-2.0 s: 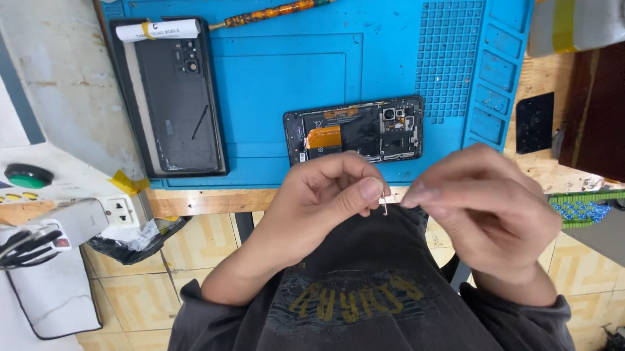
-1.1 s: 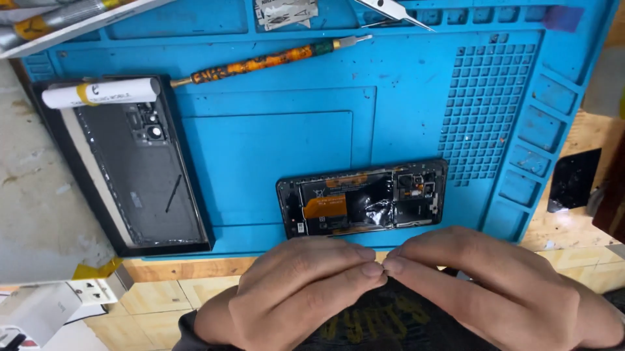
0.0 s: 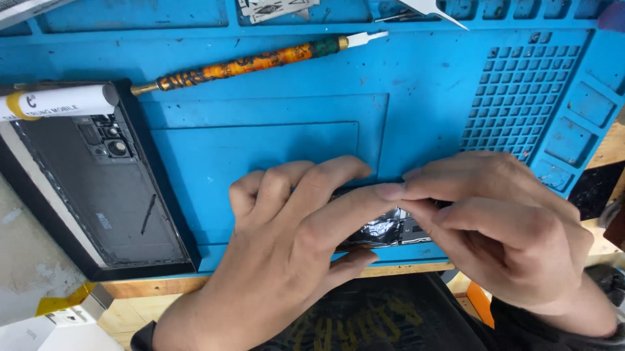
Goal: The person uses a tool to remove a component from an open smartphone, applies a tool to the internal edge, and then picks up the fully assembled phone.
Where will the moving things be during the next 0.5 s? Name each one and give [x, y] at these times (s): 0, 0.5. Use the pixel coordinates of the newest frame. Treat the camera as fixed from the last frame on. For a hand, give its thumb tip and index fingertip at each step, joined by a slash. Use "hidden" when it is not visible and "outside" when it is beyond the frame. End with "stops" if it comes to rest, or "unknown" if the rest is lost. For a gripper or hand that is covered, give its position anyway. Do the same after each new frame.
small silver metal strip component: [387, 215] [364, 186]
left hand: [378, 262]/[388, 190] [379, 219]/[396, 175]

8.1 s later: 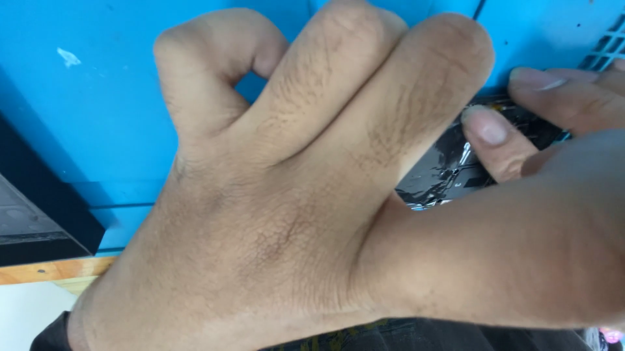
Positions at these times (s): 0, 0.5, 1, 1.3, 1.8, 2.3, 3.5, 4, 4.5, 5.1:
left hand: [399, 204]/[440, 174] [416, 195]/[459, 173] [433, 202]/[486, 192] [447, 193]/[516, 189] [443, 190]/[504, 200] [434, 173]/[485, 187] [440, 160]/[493, 205] [424, 160]/[471, 216] [440, 254]/[466, 197] [423, 209]/[428, 177]

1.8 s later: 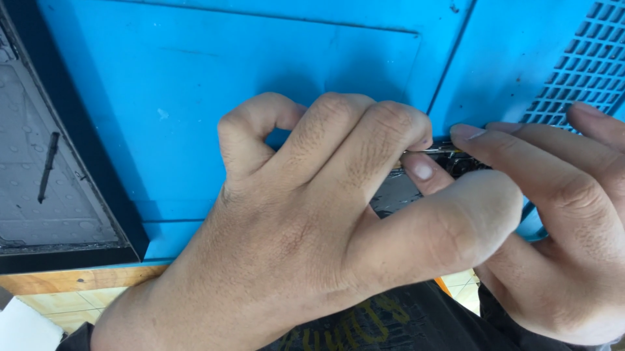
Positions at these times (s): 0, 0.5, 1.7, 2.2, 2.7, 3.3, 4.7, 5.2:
left hand: [441, 178]/[487, 180] [433, 167]/[473, 173] [437, 156]/[480, 186] [425, 156]/[463, 196] [440, 229]/[460, 186] [424, 205]/[428, 177] [526, 245]/[438, 132] [429, 179]/[435, 140]
right hand: [423, 198]/[459, 136] [442, 214]/[425, 160] [455, 227]/[436, 166] [434, 221]/[444, 154] [449, 224]/[437, 168] [447, 219]/[427, 190] [432, 202]/[413, 170] [426, 189]/[415, 168]

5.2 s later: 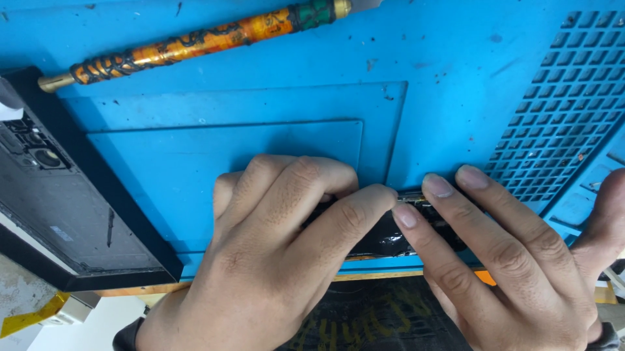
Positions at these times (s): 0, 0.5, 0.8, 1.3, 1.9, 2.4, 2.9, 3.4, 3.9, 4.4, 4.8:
left hand: [384, 240]/[395, 197] [378, 235]/[396, 200] [381, 229]/[399, 200] [378, 261]/[381, 199] [355, 283]/[384, 205] [361, 249]/[385, 207] [364, 251]/[391, 203] [350, 256]/[388, 204] [355, 257]/[389, 205] [381, 265]/[391, 202] [384, 250]/[388, 202]
right hand: [407, 228]/[395, 208] [406, 236]/[395, 209] [406, 237]/[398, 208] [413, 255]/[401, 218] [404, 265]/[403, 216] [406, 271]/[406, 216] [408, 260]/[405, 217] [406, 259]/[398, 218] [405, 258]/[399, 219] [398, 256]/[383, 228] [388, 256]/[384, 228]

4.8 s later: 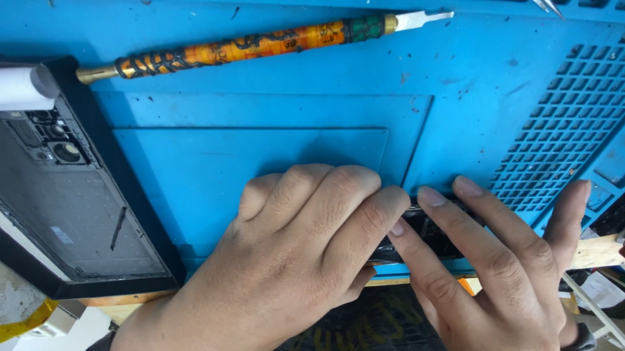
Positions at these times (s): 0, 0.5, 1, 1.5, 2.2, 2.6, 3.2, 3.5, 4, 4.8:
left hand: [392, 244]/[397, 198] [393, 251]/[399, 201] [388, 243]/[400, 204] [380, 246]/[395, 206] [385, 240]/[397, 205] [380, 246]/[392, 204] [382, 242]/[396, 203] [386, 247]/[406, 190] [387, 235]/[401, 222] [389, 253]/[405, 257]
right hand: [390, 253]/[388, 225] [395, 249]/[392, 227] [397, 260]/[393, 225] [443, 266]/[425, 225] [425, 273]/[420, 227] [426, 268]/[419, 224] [417, 258]/[417, 218] [433, 268]/[420, 219] [427, 261]/[419, 217] unknown

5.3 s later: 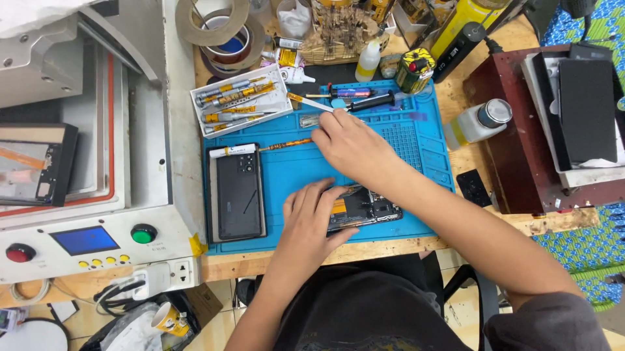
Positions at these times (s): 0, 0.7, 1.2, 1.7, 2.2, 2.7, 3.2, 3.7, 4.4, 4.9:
orange-handled blade tool: [298, 142] [425, 135] [414, 139] [417, 145] [409, 149] [406, 142] [405, 137] [405, 152] [402, 145] [402, 160]
left hand: [356, 230]/[346, 193] [354, 198]/[344, 170] [355, 188]/[346, 167] [355, 188]/[346, 166] [356, 185]/[346, 168] [333, 145]/[340, 140] [350, 189]/[342, 138] [346, 162]/[345, 143] [350, 157]/[348, 146] [352, 157]/[347, 145]
right hand: [331, 137]/[324, 135] [374, 148]/[377, 130] [386, 154]/[374, 134] [396, 165]/[377, 138] [396, 180]/[368, 135] [371, 155]/[366, 132] [367, 150]/[365, 124] [386, 165]/[364, 137] [390, 152]/[368, 145] [384, 153]/[368, 154]

